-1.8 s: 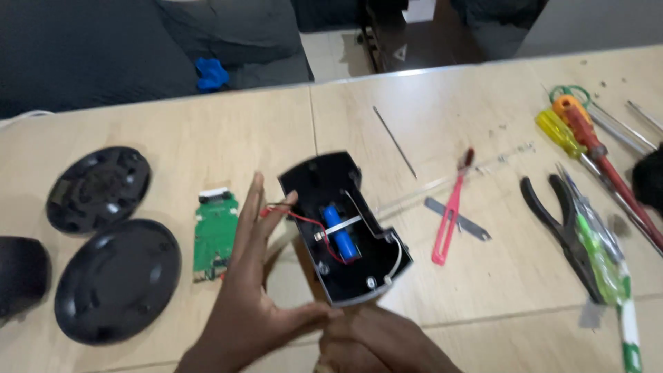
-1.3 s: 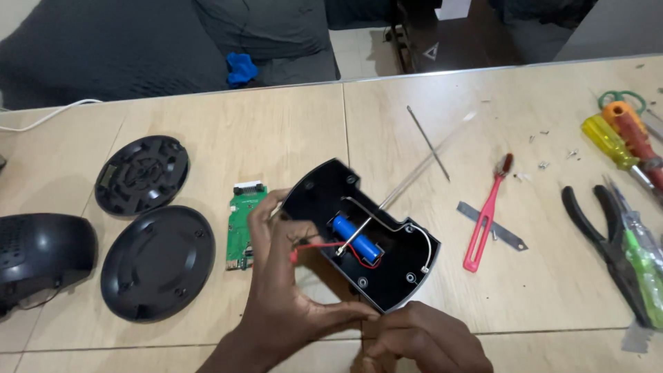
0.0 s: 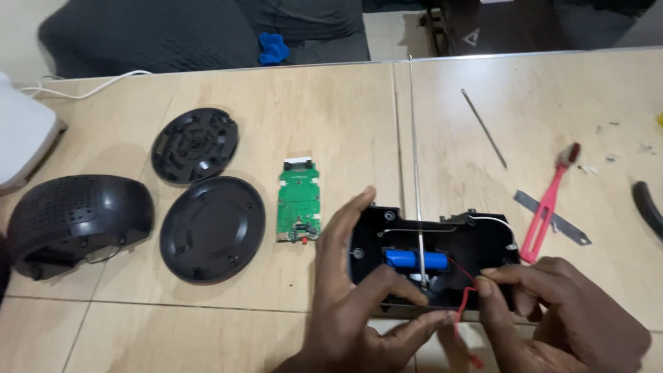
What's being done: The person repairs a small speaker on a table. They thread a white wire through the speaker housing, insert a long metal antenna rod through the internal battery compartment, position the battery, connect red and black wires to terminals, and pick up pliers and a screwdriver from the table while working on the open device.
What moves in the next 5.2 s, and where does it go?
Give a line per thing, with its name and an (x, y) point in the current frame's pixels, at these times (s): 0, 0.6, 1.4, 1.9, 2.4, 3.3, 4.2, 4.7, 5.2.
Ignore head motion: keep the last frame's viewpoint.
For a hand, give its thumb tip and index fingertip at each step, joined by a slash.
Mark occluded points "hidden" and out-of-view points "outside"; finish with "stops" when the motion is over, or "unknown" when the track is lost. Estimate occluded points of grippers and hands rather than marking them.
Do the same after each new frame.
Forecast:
black speaker housing with blue battery: (433, 259) (434, 270) (398, 219) (389, 203) (396, 208) (396, 208) (415, 232) (429, 238) (428, 235)
white wire with connector: (461, 222) (461, 224) (422, 182) (415, 174) (419, 182) (419, 182) (455, 195) (463, 202) (473, 207)
long metal antenna rod: (417, 174) (398, 178) (391, 143) (407, 149) (396, 144) (396, 144) (412, 167) (416, 159) (396, 170)
red and black battery wires: (466, 292) (489, 302) (419, 240) (391, 221) (390, 213) (390, 213) (419, 259) (454, 271) (455, 270)
left hand: (451, 308)/(415, 298) (449, 310)/(429, 256) (403, 260)/(387, 237) (380, 236)/(376, 199) (458, 356)/(465, 340) (351, 284)/(312, 253) (362, 268)/(340, 197) (380, 284)/(365, 265) (393, 299)/(368, 277)
right hand: (485, 290)/(476, 279) (503, 265)/(502, 270) (471, 289)/(461, 290) (514, 236)/(500, 248) (491, 230)/(481, 227) (429, 219)/(431, 147) (452, 285)/(457, 168) (495, 207)/(477, 185) (510, 207)/(494, 186)

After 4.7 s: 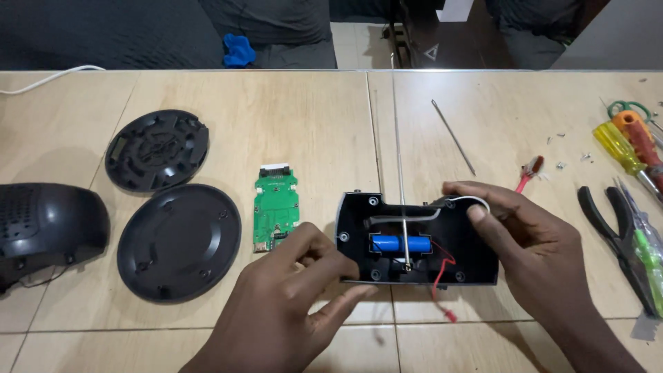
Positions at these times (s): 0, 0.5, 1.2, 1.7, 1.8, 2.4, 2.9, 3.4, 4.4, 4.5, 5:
black speaker housing with blue battery: (416, 242) (416, 239) (426, 235) (419, 234) (414, 231) (403, 231) (413, 244) (419, 268) (420, 277) (422, 277) (427, 286)
white wire with connector: (440, 207) (450, 212) (503, 178) (483, 189) (477, 184) hidden hidden hidden hidden hidden hidden
long metal antenna rod: (400, 166) (382, 176) (388, 169) (374, 170) (366, 169) (352, 175) (378, 181) (380, 201) (383, 201) (385, 200) (389, 209)
red and black battery wires: (440, 274) (443, 272) (439, 255) (427, 264) (424, 263) (425, 257) (427, 212) (437, 214) (432, 207) (434, 206) (433, 214)
left hand: (371, 289)/(356, 271) (387, 304)/(360, 283) (414, 288)/(409, 249) (405, 260)/(404, 253) (405, 263)/(401, 253) (404, 260)/(398, 251) (384, 253)/(392, 242) (393, 260)/(393, 228) (397, 258)/(394, 263) (398, 258)/(393, 265) (402, 272)/(394, 274)
right hand: (474, 211)/(456, 191) (489, 211)/(473, 192) (561, 183)/(553, 165) (500, 198)/(495, 184) (488, 204)/(485, 191) (420, 256)/(402, 230) (402, 215)/(403, 210) (411, 211)/(413, 219) (399, 219)/(407, 220) (402, 219)/(404, 217) (394, 227)/(405, 229)

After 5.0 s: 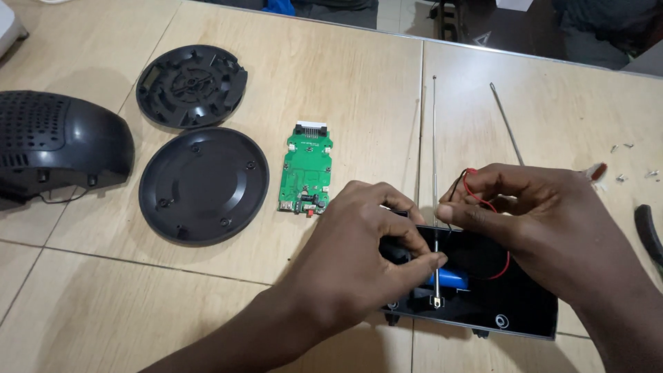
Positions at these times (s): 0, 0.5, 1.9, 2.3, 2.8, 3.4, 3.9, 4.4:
black speaker housing with blue battery: (468, 280) (468, 281) (472, 293) (471, 288) (470, 290) (472, 293) (471, 295) (484, 292)
long metal antenna rod: (435, 192) (429, 194) (439, 197) (429, 199) (430, 202) (431, 208) (432, 208) (444, 200)
red and black battery wires: (485, 205) (480, 210) (457, 224) (451, 227) (447, 224) (441, 232) (444, 239) (450, 249)
left hand: (442, 261)/(431, 262) (444, 253)/(443, 257) (467, 302)/(464, 276) (455, 272)/(454, 264) (454, 264)/(445, 262) (445, 264)/(441, 266) (442, 273)/(435, 276) (458, 281)/(434, 241)
right hand: (436, 212)/(448, 216) (432, 220)/(448, 219) (458, 224)/(453, 207) (456, 230)/(458, 203) (447, 221)/(449, 198) (438, 225)/(448, 210) (438, 232)/(443, 218) (431, 227)/(428, 235)

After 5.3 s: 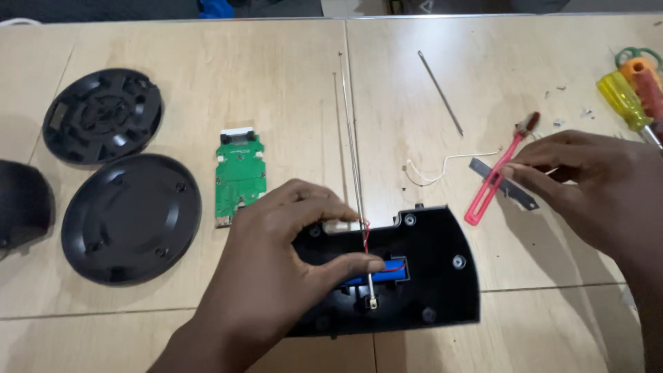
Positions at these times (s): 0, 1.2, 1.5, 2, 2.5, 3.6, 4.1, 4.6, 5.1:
black speaker housing with blue battery: (385, 275) (380, 282) (380, 282) (385, 272) (386, 276) (385, 282) (379, 283) (374, 282) (363, 279)
white wire with connector: (445, 166) (537, 128) (426, 204) (403, 222) (388, 229) (373, 229) (373, 222) (369, 227) (359, 224)
long metal antenna rod: (357, 182) (365, 182) (365, 182) (357, 183) (363, 175) (354, 180) (354, 188) (338, 187) (319, 188)
red and black battery wires: (366, 238) (369, 217) stops
left hand: (383, 264)/(361, 223) (367, 235)/(344, 148) (390, 253)/(385, 207) (373, 251)/(380, 225) (356, 245)/(358, 241) (339, 249)/(362, 239) (348, 242)/(359, 229) (380, 261)/(373, 232) (370, 253)/(358, 233)
right hand: (508, 166)/(513, 164) (524, 147)/(520, 147) (471, 192)/(440, 196) (436, 202)/(432, 187) (413, 212)/(413, 205) (388, 208)/(396, 215) (408, 217)/(400, 164) (369, 301)/(383, 282) (376, 285)/(378, 279)

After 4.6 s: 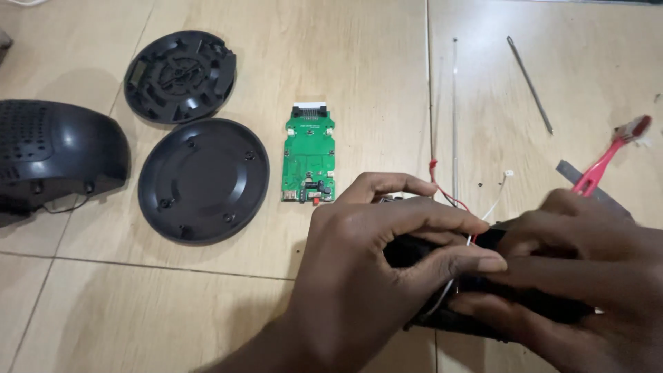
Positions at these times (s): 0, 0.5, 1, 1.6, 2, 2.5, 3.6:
black speaker housing with blue battery: (487, 280) (473, 275) (478, 272) (482, 285) (485, 283) (478, 284) (499, 290)
white wire with connector: (483, 220) (476, 215) (466, 225) (468, 229) (469, 231) (464, 233) (462, 236)
long metal antenna rod: (456, 171) (432, 169) (427, 173) stops
left hand: (493, 258)/(481, 225) (478, 248)/(464, 224) (446, 260)/(451, 257) (406, 258)/(430, 258) (408, 278)/(442, 276) (409, 267)/(411, 287) (434, 278)/(407, 280)
right hand: (456, 298)/(470, 279) (460, 282)/(463, 276) (454, 274)/(463, 273) (473, 294)/(456, 280) (470, 304)/(451, 292) (487, 301)/(460, 293) (555, 336)/(545, 318)

